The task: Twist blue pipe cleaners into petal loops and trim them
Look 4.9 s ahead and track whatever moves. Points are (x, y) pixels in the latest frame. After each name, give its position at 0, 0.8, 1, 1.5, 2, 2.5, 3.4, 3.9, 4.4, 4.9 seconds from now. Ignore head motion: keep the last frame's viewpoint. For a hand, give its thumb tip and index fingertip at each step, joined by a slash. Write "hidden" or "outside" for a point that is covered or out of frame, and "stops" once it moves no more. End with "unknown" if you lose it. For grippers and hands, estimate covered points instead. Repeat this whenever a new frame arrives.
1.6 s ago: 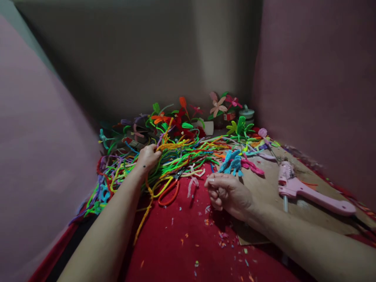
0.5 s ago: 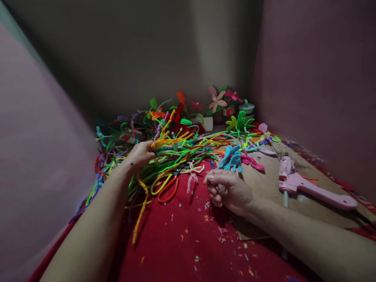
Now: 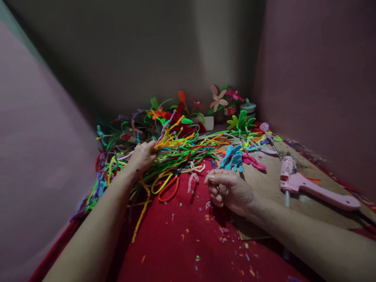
light blue pipe cleaner: hidden hidden hidden hidden hidden hidden (155, 145) (152, 170) (155, 169) (184, 166)
tangled bunch of colorful pipe cleaners: (160, 154) (150, 168) (145, 167) stops
left hand: (157, 154)/(159, 151) (179, 180)/(181, 166) (180, 181)/(181, 167) (179, 181)/(181, 167) (179, 181)/(180, 166) (174, 182)/(170, 165) (171, 180)/(167, 166) (156, 160)/(165, 161) (132, 154)/(135, 160) (175, 164)/(177, 167)
right hand: (209, 180)/(209, 184) (209, 180)/(208, 184) (210, 177)/(209, 181) (242, 141)/(243, 148) (163, 160)/(161, 157) (168, 167)/(162, 166) (159, 148)/(162, 155) (173, 180)/(186, 191) (199, 181)/(201, 195) (197, 165)/(191, 165)

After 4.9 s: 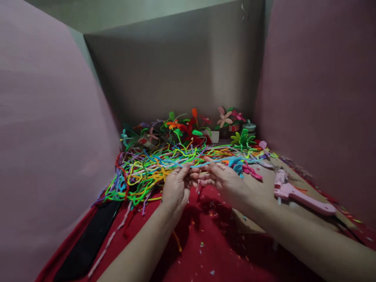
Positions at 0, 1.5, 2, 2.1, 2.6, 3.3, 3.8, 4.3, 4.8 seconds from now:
light blue pipe cleaner: (198, 165) (204, 176) (200, 172) (199, 172) (197, 169) (202, 173) (202, 176) (206, 184) (199, 177)
left hand: (191, 163)/(192, 166) (198, 172)/(198, 167) (190, 167)/(187, 171) (190, 167)/(186, 172) (188, 166)/(184, 166) (201, 175)/(200, 170) (205, 178)/(204, 178) (212, 191)/(213, 188) (206, 182)/(205, 180)
right hand: (209, 164)/(203, 165) (212, 172)/(210, 171) (218, 165)/(212, 169) (216, 166)/(211, 171) (212, 169)/(212, 169) (211, 170)/(211, 177) (210, 172)/(208, 177) (208, 200)/(207, 203) (206, 186)/(207, 187)

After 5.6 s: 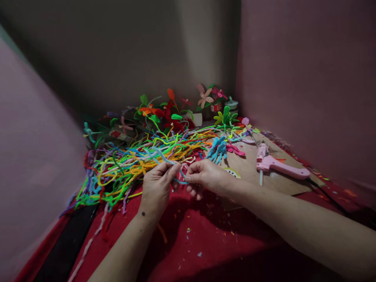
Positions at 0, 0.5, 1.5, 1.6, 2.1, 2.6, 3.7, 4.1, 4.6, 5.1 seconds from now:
light blue pipe cleaner: (178, 174) (181, 166) (178, 163) (177, 164) (175, 165) (175, 166) (180, 167) (181, 171) (179, 184) (178, 175)
left hand: (181, 166)/(181, 171) (185, 168)/(183, 165) (187, 169)/(186, 169) (186, 169)/(185, 171) (184, 166)/(182, 171) (183, 168)/(180, 173) (185, 168)/(185, 172) (184, 173)/(190, 169) (184, 183)/(178, 188) (178, 176)/(181, 171)
right hand: (185, 180)/(188, 182) (187, 169)/(190, 169) (184, 176)/(189, 173) (184, 176)/(189, 173) (185, 179)/(186, 174) (184, 178)/(186, 185) (188, 176)/(189, 180) (190, 175)/(191, 178) (189, 183)/(189, 190) (184, 174)/(187, 180)

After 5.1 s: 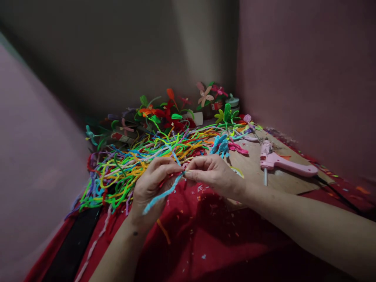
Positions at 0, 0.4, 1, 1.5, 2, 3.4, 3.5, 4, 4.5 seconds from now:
light blue pipe cleaner: (179, 175) (182, 170) (177, 172) (186, 181) (188, 185) (191, 177) (192, 174) (192, 173) (191, 178)
left hand: (179, 177)/(182, 171) (183, 176)/(180, 184) (177, 171)/(174, 179) (183, 177)/(179, 186) (183, 175)/(182, 181) (189, 172)/(186, 178) (192, 177)/(187, 184) (194, 178)/(190, 186) (194, 177)/(187, 182)
right hand: (185, 174)/(188, 180) (188, 180)/(189, 188) (183, 181)/(188, 187) (185, 175)/(182, 179) (187, 182)/(190, 187) (185, 174)/(191, 178) (186, 171)/(189, 174) (186, 171)/(192, 171) (185, 176)/(185, 176)

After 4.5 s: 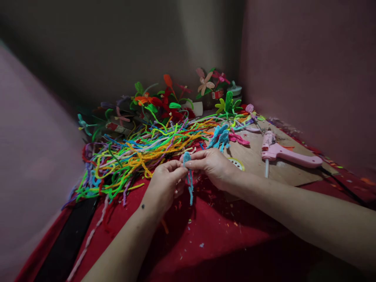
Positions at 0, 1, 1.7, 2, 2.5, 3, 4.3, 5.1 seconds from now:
light blue pipe cleaner: (189, 169) (191, 168) (192, 153) (188, 155) (190, 158) (192, 159) (193, 160) (191, 163)
left hand: (192, 168)/(185, 173) (194, 170)/(187, 172) (191, 172)/(187, 173) (181, 161)/(175, 159) (186, 166)/(185, 164) (193, 169)/(192, 170) (193, 175)/(191, 164) (194, 167)/(194, 172)
right hand: (183, 167)/(183, 167) (186, 165)/(186, 164) (188, 157)/(190, 156) (185, 160)/(187, 159) (183, 160)/(188, 161) (185, 161)/(186, 159) (188, 159)/(190, 158) (186, 159)/(186, 160)

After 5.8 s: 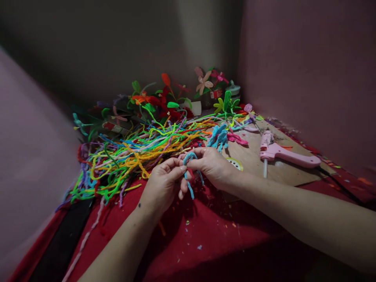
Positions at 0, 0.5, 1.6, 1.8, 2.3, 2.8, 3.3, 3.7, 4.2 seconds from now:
light blue pipe cleaner: (189, 164) (179, 161) (181, 161) (181, 160) (184, 162) (191, 168) (190, 170) (183, 164) (184, 167)
left hand: (191, 167)/(188, 168) (181, 163)/(178, 166) (186, 165)/(179, 168) (186, 164)/(181, 164) (185, 164)/(187, 161) (194, 172)/(191, 174) (189, 165)/(188, 167) (184, 164)/(181, 167) (185, 165)/(184, 161)
right hand: (186, 167)/(185, 165) (185, 162)/(188, 165) (189, 161)/(188, 165) (189, 160)/(189, 164) (187, 165)/(188, 167) (185, 153)/(187, 159) (183, 156)/(185, 158) (180, 163)/(184, 171) (185, 168)/(187, 174)

